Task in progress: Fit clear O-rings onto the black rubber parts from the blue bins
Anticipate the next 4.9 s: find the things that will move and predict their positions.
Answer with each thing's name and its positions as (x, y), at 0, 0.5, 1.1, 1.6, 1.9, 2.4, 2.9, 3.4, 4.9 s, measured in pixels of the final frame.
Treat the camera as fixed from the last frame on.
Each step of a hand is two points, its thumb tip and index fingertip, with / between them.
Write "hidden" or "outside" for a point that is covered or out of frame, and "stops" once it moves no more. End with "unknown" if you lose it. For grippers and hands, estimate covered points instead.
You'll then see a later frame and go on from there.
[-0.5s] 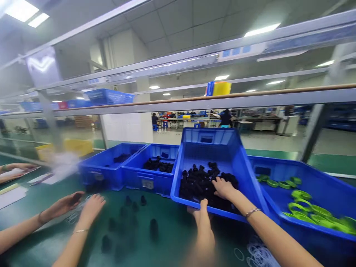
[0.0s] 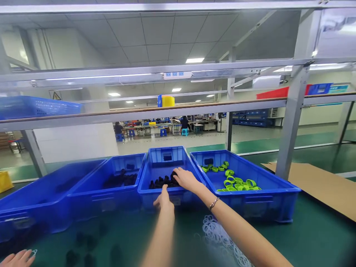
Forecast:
small black rubber part: (174, 177) (201, 209) (191, 225) (182, 240) (182, 241) (187, 243) (182, 240) (185, 241) hidden
clear O-ring: hidden hidden hidden hidden hidden (194, 236) (183, 239) (186, 239) hidden
right hand: (174, 178)/(174, 173) (198, 210)/(197, 206) (206, 221)/(204, 222) (208, 228)/(207, 230) (204, 222)/(205, 226) (193, 226)/(195, 235) (186, 240)/(190, 250) (189, 239)/(196, 247) (219, 182)/(219, 183)

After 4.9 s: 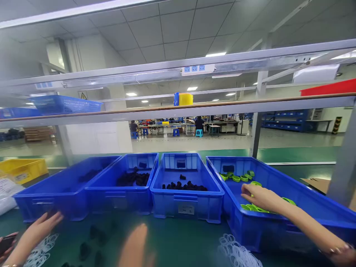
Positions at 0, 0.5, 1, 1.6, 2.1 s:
lime green plastic ring: hidden (246, 207) (229, 200) outside outside
right hand: (242, 196)/(243, 197) (246, 210)/(250, 213) (233, 201)/(231, 196) outside outside

